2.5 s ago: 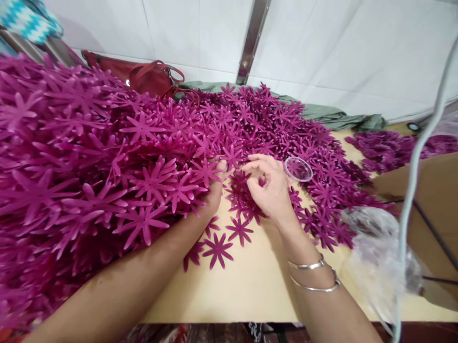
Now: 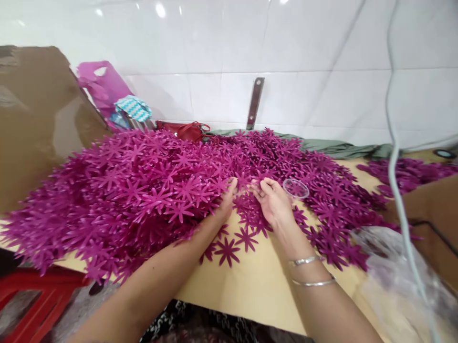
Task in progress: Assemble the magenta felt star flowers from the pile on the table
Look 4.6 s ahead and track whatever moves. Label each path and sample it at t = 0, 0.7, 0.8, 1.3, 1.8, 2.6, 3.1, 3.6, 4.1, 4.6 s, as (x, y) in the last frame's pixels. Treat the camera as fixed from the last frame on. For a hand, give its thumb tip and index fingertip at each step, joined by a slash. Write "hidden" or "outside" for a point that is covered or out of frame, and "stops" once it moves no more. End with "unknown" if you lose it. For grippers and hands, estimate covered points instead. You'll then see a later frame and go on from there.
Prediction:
magenta felt star flower: hidden hidden hidden hidden hidden (246, 182) (244, 182) (245, 185) (250, 187) (257, 183)
right hand: (260, 179)/(265, 182) (258, 179)/(263, 182) (258, 177)/(261, 181) (255, 178)/(256, 191) (251, 190)/(250, 184) (248, 185)/(250, 180) (248, 185)/(245, 179) (249, 186)/(247, 186) (255, 182)/(257, 188) (258, 181)/(262, 180)

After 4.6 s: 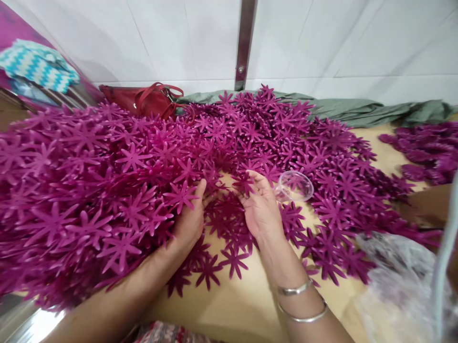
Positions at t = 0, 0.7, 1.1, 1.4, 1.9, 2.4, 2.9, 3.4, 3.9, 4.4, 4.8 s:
magenta felt star flower: (242, 181) (237, 184) (237, 186) (241, 183) (232, 188) (233, 179) (245, 176) (242, 180) (246, 174) (247, 171) (249, 169)
magenta felt star flower: hidden (195, 180) (205, 179) (212, 178) hidden hidden hidden hidden hidden hidden hidden
right hand: (243, 180)/(249, 176) (237, 186)/(243, 174) (239, 182)/(244, 180) (241, 179)/(244, 180) (235, 182)/(240, 184) (233, 184)/(238, 181) (242, 178)/(246, 175) (243, 178)/(246, 183) (247, 175)/(248, 183) (243, 178)/(245, 185) (249, 177)/(246, 184)

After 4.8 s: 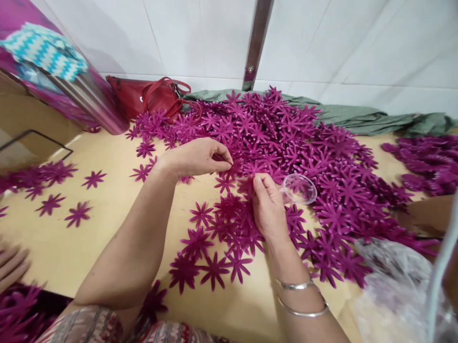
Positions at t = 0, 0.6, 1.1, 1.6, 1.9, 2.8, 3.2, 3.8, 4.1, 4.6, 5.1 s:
stack of magenta felt flowers: hidden hidden (236, 148) (252, 176) (247, 178) (238, 181) (242, 311) (173, 215) (214, 257) (196, 180) (198, 183)
small heap of magenta felt flowers: (234, 223) (234, 223) (234, 223) (234, 223) (234, 223) (234, 223) (236, 220) (170, 179) (144, 168) stops
left hand: (227, 170)/(229, 173) (219, 182)/(221, 179) (234, 147)/(244, 145) (249, 175)/(250, 174) (245, 180)/(246, 177) (238, 190)/(236, 188) (233, 289)/(237, 296) (169, 214)/(171, 219) (206, 253)/(204, 251) (197, 185)/(198, 177) (197, 188)/(201, 192)
right hand: (255, 178)/(250, 184) (245, 181)/(245, 176) (255, 179)/(249, 169) (247, 180)/(251, 173) (246, 180)/(250, 172) (241, 180)/(243, 172) (259, 220)/(252, 201) (194, 189)/(192, 177) (230, 172)/(224, 172) (212, 178)/(215, 170) (203, 188)/(204, 180)

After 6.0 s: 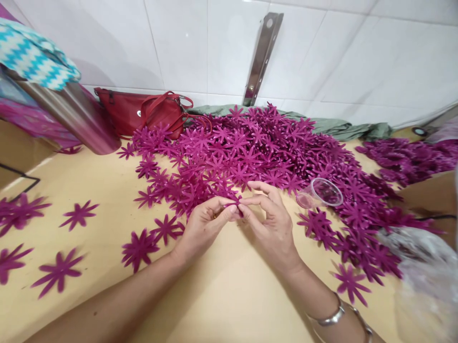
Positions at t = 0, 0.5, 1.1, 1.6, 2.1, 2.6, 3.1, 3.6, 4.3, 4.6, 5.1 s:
stack of magenta felt flowers: (238, 203) (237, 205) (223, 192) (220, 189) (234, 204) (235, 202) (235, 206) (234, 205) (235, 202) (237, 204) (234, 206)
magenta felt star flower: hidden hidden (256, 192) (229, 230) stops
left hand: (241, 207)/(241, 212) (237, 203)/(235, 211) (219, 192)/(216, 195) (217, 192)/(217, 188) (238, 205)/(237, 209) (237, 205)/(235, 210) (237, 206)/(233, 211) (237, 207)/(232, 203) (233, 204)/(231, 200) (240, 209)/(236, 205) (236, 205)/(235, 208)
right hand: (243, 204)/(239, 203) (241, 203)/(241, 208) (269, 185)/(261, 187) (238, 206)/(241, 191) (242, 205)/(239, 203) (242, 206)/(239, 201) (240, 208)/(235, 210) (238, 210)/(233, 209) (240, 206)/(238, 204) (241, 206)/(238, 206) (239, 208)/(234, 205)

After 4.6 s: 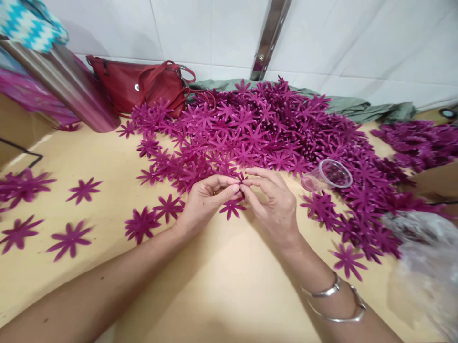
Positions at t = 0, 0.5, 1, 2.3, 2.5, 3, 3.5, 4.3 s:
stack of magenta felt flowers: (240, 183) (237, 185) (238, 185) (233, 176) (229, 175) (225, 170) (242, 182) (239, 186)
magenta felt star flower: hidden hidden hidden (255, 171) (269, 173) (247, 227) stops
left hand: (243, 187)/(240, 184) (240, 183)/(238, 186) (238, 181)/(238, 188) (229, 174)/(221, 183) (224, 172)/(215, 182) (217, 168)/(210, 179) (241, 185)/(238, 180) (240, 185)/(239, 189)
right hand: (245, 184)/(241, 185) (243, 187)/(237, 183) (244, 187)/(238, 188) (265, 171)/(269, 174) (270, 170)/(275, 172) (262, 172)/(261, 166) (247, 184)/(246, 183) (242, 187)/(242, 188)

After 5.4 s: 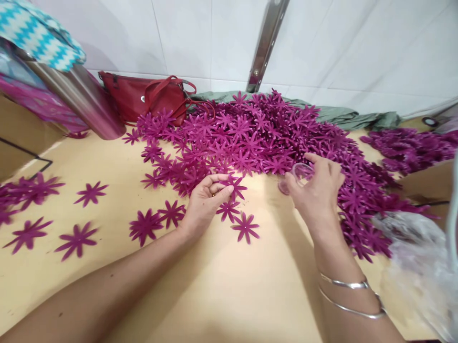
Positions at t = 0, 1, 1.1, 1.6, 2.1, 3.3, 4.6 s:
clear plastic cup: (297, 177) (245, 173) (246, 168) stops
stack of magenta felt flowers: (235, 186) (221, 178) (220, 177) (219, 175) (217, 174) (238, 191) (236, 191)
left hand: (236, 186)/(229, 178) (221, 181)/(213, 173) (221, 180)/(212, 172) (221, 179)/(208, 171) (216, 179)/(207, 167) (237, 191)/(239, 189) (235, 187)/(232, 182)
right hand: (287, 174)/(301, 155) (230, 187)/(240, 190) (232, 181)/(240, 186) (238, 180)/(244, 179) (225, 202)/(210, 189) (242, 191)/(240, 193) (247, 190)/(246, 191)

